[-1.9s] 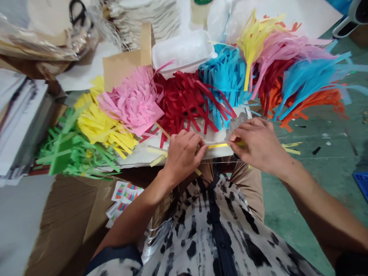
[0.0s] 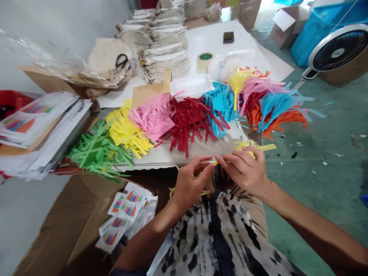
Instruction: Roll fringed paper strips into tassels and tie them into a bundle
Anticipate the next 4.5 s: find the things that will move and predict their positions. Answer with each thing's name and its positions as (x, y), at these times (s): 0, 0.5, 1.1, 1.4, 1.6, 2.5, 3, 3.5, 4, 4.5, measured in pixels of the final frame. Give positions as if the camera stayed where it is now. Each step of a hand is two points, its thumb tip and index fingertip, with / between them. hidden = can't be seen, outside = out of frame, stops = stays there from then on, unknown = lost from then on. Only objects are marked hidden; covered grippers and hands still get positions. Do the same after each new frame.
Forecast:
yellow fringed paper tassel: (215, 163) (206, 192) (203, 173) (189, 149) (178, 132) (171, 153) (172, 162) (170, 154) (170, 159) (174, 165)
left hand: (215, 167)/(217, 164) (216, 173)/(218, 176) (210, 154)/(209, 157) (200, 124)/(200, 122) (191, 104)/(188, 102) (172, 139)/(173, 146) (173, 144)/(174, 150) (175, 145)/(177, 146) (183, 155)/(185, 153) (188, 159)/(190, 160)
right hand: (226, 162)/(213, 162) (219, 163)/(213, 162) (201, 145)/(202, 150) (192, 110)/(191, 118) (182, 88)/(183, 96) (190, 93)/(194, 88) (186, 87)/(191, 83) (179, 142)/(181, 144) (184, 146)/(187, 149) (191, 152)/(192, 155)

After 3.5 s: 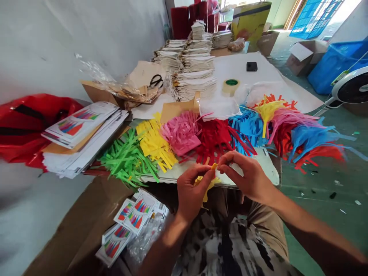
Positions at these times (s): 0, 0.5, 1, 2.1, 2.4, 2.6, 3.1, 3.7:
yellow fringed paper tassel: (208, 179) (212, 185) (215, 192) (228, 196) (230, 201) (231, 215) (231, 206) (239, 193)
left hand: (214, 170)/(214, 170) (225, 183)/(227, 182) (231, 188)/(232, 189) (237, 188)/(237, 189) (244, 192)/(243, 187) (243, 189)/(239, 185) (243, 190)/(240, 194) (244, 187)/(245, 191)
right hand: (219, 167)/(220, 169) (228, 174)/(228, 177) (234, 182)/(234, 184) (240, 189)/(238, 185) (245, 182)/(245, 186) (246, 185)/(243, 187) (250, 183)/(250, 186) (249, 176)/(246, 183)

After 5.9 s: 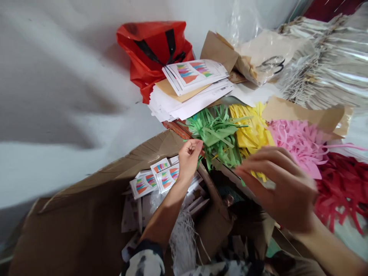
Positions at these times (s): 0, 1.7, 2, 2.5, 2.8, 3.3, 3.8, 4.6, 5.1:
green fringed paper tassel: (219, 136) outside hidden hidden hidden hidden outside outside outside
left hand: (204, 142)/(202, 143) (309, 185)/(295, 156) unknown

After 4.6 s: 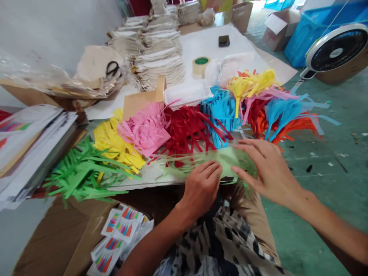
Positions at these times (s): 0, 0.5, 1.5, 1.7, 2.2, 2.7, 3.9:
left hand: (220, 177)/(227, 168) (210, 169)/(210, 170) (211, 157)/(205, 154) (224, 167)/(229, 160) (233, 187)/(235, 167) (205, 178)/(210, 174) (213, 167)/(213, 167)
right hand: (232, 169)/(232, 150) (236, 166)/(232, 165) (235, 159)/(242, 162) (235, 160)/(241, 162) (287, 153)/(275, 140) (244, 178)/(233, 169) (241, 166)/(239, 166)

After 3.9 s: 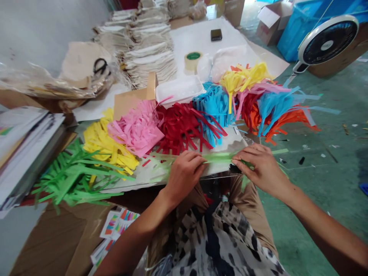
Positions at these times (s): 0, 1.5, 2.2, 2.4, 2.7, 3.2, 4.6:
left hand: (207, 163)/(207, 164) (196, 165)/(203, 166) (218, 160)/(218, 159) (218, 159)/(217, 159) (206, 157)/(204, 158) (203, 155)/(199, 158) (217, 156)/(217, 156)
right hand: (235, 162)/(234, 162) (236, 164)/(232, 161) (230, 160)/(226, 159) (229, 157)/(228, 159) (232, 155)/(234, 156) (228, 152)/(233, 153) (227, 156)/(225, 152)

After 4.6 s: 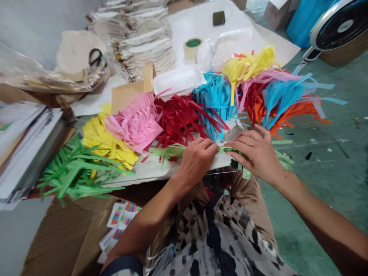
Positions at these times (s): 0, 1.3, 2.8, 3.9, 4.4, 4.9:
green fringed paper tassel: (224, 149) (215, 149) (198, 211) (175, 191) (172, 178) (164, 191)
left hand: (217, 151)/(217, 151) (200, 148)/(204, 144) (217, 195)/(217, 189) (187, 167)/(186, 168) (181, 171)/(184, 172) (175, 179)/(177, 180)
right hand: (228, 151)/(225, 146) (231, 146)/(230, 145) (225, 174)/(211, 173) (185, 91)/(186, 93) (185, 95)/(186, 88) (179, 90)/(180, 85)

